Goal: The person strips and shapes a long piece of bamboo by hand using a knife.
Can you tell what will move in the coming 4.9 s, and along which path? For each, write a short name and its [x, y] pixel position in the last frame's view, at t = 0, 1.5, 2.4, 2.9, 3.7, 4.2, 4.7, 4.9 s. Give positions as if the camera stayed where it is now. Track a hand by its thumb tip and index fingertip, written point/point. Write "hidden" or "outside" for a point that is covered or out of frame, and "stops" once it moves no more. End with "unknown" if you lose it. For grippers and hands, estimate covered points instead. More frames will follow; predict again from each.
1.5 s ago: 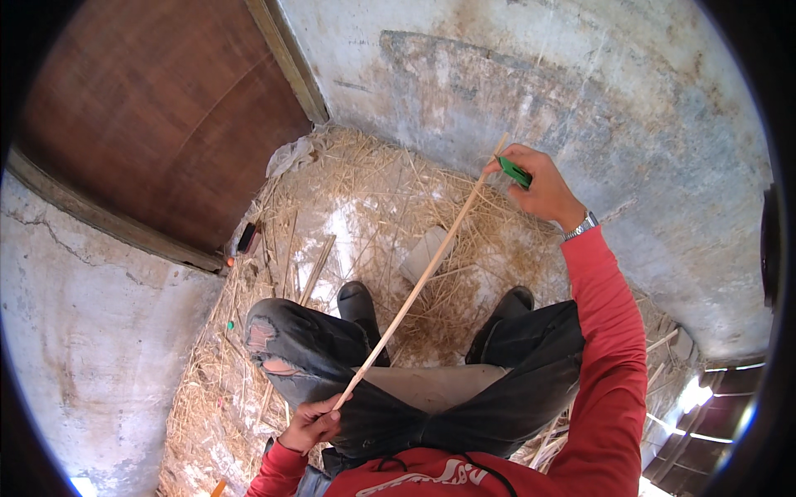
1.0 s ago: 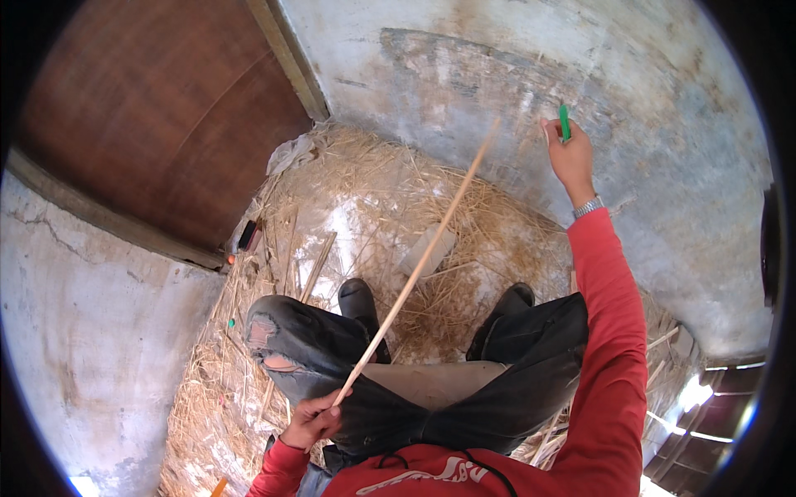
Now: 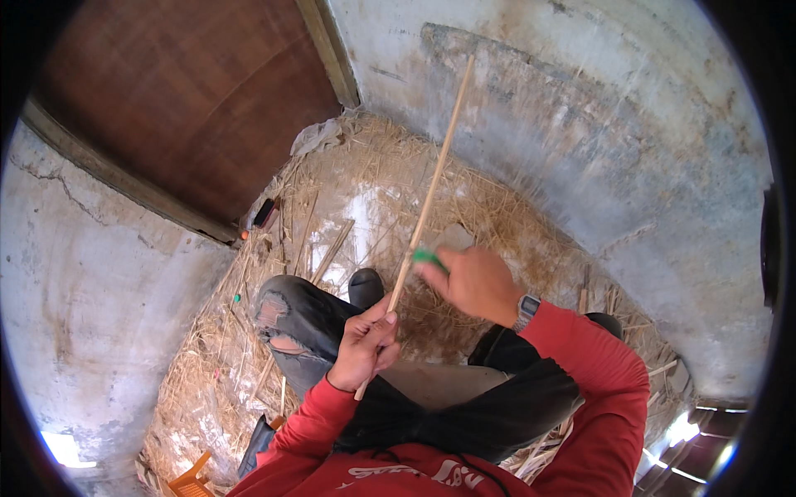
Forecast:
long thin bamboo strip: [422, 222] [403, 275] [423, 236] [420, 247] [415, 230] [400, 199] [419, 239] [421, 233]
green utility knife: [429, 260] hidden [431, 279] [437, 257] [412, 308] [467, 239] [425, 282] [420, 294]
left hand: [394, 322]/[405, 298] [321, 412]/[336, 395] [403, 321]/[409, 294] [400, 328]/[404, 305] [398, 322]/[398, 300] [385, 325]/[382, 299] [399, 338]/[400, 315] [395, 337]/[395, 313]
right hand: [440, 247]/[459, 251] [608, 151]/[608, 173] [421, 296]/[444, 293] [427, 271]/[456, 271] [408, 316]/[437, 315] [452, 252]/[471, 262] [418, 292]/[445, 290] [411, 304]/[440, 299]

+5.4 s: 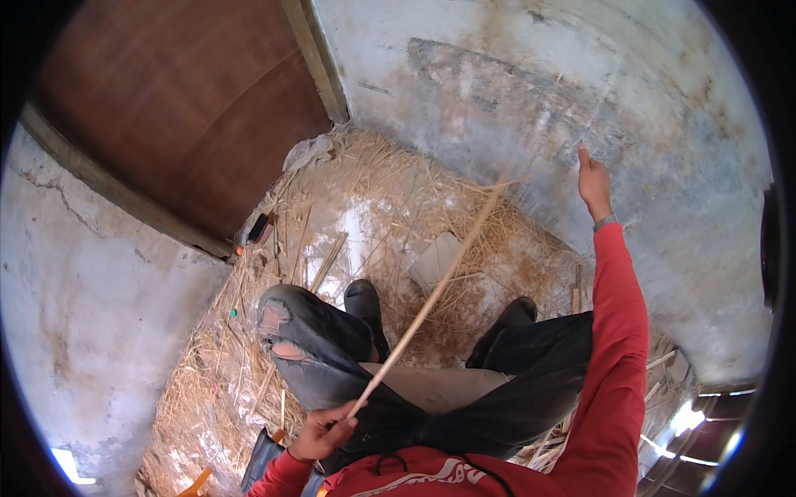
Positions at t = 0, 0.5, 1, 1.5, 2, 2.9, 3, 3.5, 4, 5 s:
long thin bamboo strip: [427, 307] [419, 234] [410, 245] [427, 272] [471, 358] [502, 328] [521, 314] [491, 330] [484, 326] [433, 370]
green utility knife: [417, 298] [420, 300] [416, 283] [473, 311] [528, 338] [472, 360] [469, 363] [486, 365] [464, 363] hidden
left hand: [355, 419]/[364, 397] [387, 342]/[391, 309] [379, 350]/[383, 317] [351, 414]/[365, 387] [369, 416]/[378, 412] [422, 386]/[420, 387] [438, 375]/[434, 378] [411, 389]/[402, 407] [407, 393]/[398, 410] [333, 438]/[333, 441]
right hand: [572, 145]/[574, 170] [411, 309]/[432, 303] [421, 276]/[439, 270] [616, 182]/[597, 208] [541, 338]/[522, 337] [466, 362]/[470, 365] [465, 365]/[469, 369] [482, 369]/[487, 371] [456, 371]/[474, 376] [570, 296]/[566, 310]

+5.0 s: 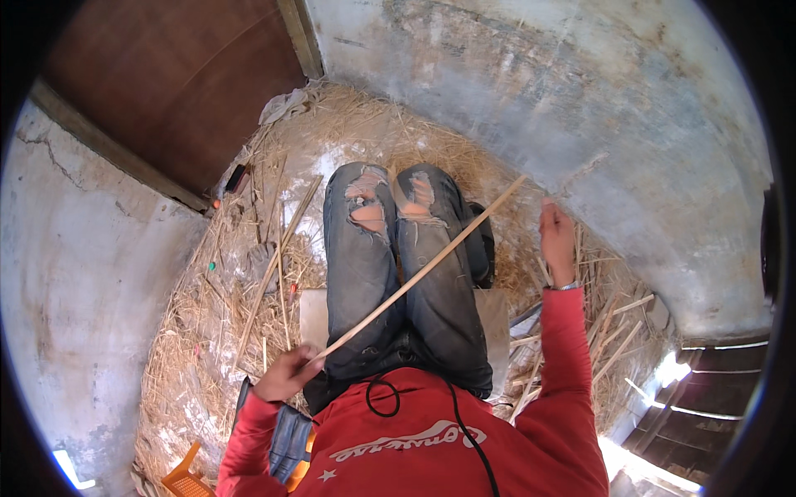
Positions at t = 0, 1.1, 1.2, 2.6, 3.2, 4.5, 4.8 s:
long thin bamboo strip: [417, 278] [430, 264] [426, 269] [389, 292] [389, 289] [448, 250] [413, 275]
green utility knife: hidden [448, 268] [449, 268] hidden [549, 216] [453, 264] [459, 253]
left hand: [319, 360]/[319, 366] [338, 351]/[339, 337] [331, 356]/[332, 341] [273, 372]/[276, 361] [276, 366]/[277, 352] [369, 330]/[369, 309] [309, 368]/[311, 348]
right hand: [544, 202]/[542, 221] [440, 271]/[456, 279] [444, 268]/[459, 277] [552, 214]/[555, 233] [539, 210]/[539, 219] [443, 269]/[460, 278] [461, 250]/[475, 261]

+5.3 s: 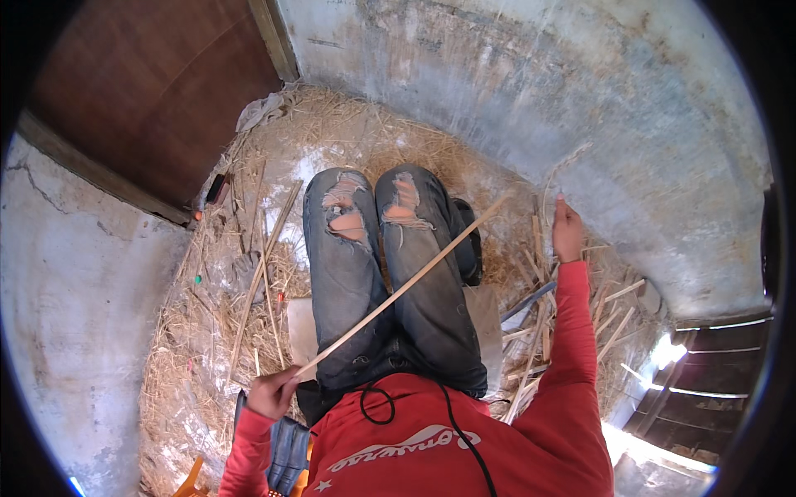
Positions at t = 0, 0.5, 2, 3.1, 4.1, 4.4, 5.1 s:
long thin bamboo strip: [400, 292] [451, 235] [416, 267] [459, 230] [374, 312] [417, 269] [448, 238]
green utility knife: [445, 263] [444, 272] hidden [436, 274] hidden hidden [429, 274]
left hand: [296, 379]/[297, 369] [388, 307]/[385, 304] [325, 352]/[323, 338] [389, 311]/[389, 291] [261, 388]/[264, 376] [327, 345]/[330, 341] [384, 311]/[381, 306]
right hand: [561, 200]/[555, 216] [438, 277]/[454, 287] [531, 221]/[532, 237] [430, 281]/[448, 290] [577, 198]/[573, 214] [514, 211]/[516, 227] [425, 279]/[442, 285]

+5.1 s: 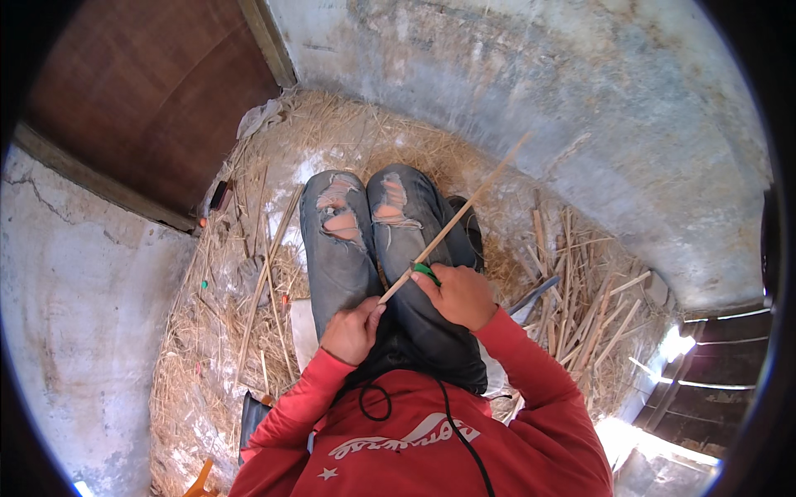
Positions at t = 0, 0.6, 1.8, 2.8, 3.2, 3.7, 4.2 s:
long thin bamboo strip: [442, 235] [360, 310] [373, 291] [364, 292] [366, 291] [370, 290] [378, 281]
green utility knife: [424, 271] hidden hidden [504, 206] [492, 214] [477, 225] [441, 237]
left hand: [380, 309]/[378, 304] [257, 397]/[256, 390] [269, 374]/[269, 366] [261, 372]/[262, 366] [263, 371]/[263, 365] [266, 370]/[267, 363] [279, 366]/[278, 362]
right hand: [419, 276]/[438, 282] [558, 196]/[555, 212] [505, 215]/[507, 221] [490, 210]/[493, 220] [490, 209]/[494, 221] [480, 225]/[477, 239] [437, 238]/[446, 246]

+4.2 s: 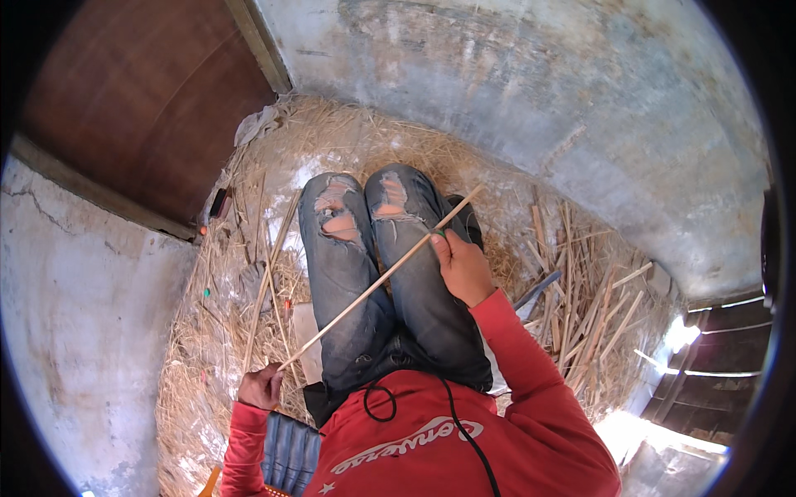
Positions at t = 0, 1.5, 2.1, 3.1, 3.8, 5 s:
long thin bamboo strip: [379, 282] [439, 219] [436, 228] [434, 231] [440, 222] [427, 239]
green utility knife: [440, 235] [457, 240] [465, 215] [435, 244] [448, 235] [454, 229]
left hand: [282, 371]/[282, 366] [397, 280]/[390, 280] [379, 297]/[378, 278] [396, 286]/[395, 274] [398, 281]/[394, 268] [371, 312]/[366, 298]
right hand: [436, 236]/[446, 244] [432, 246]/[441, 248] [465, 218]/[466, 231] [434, 247]/[442, 260] [429, 242]/[436, 245] [449, 239]/[460, 249]

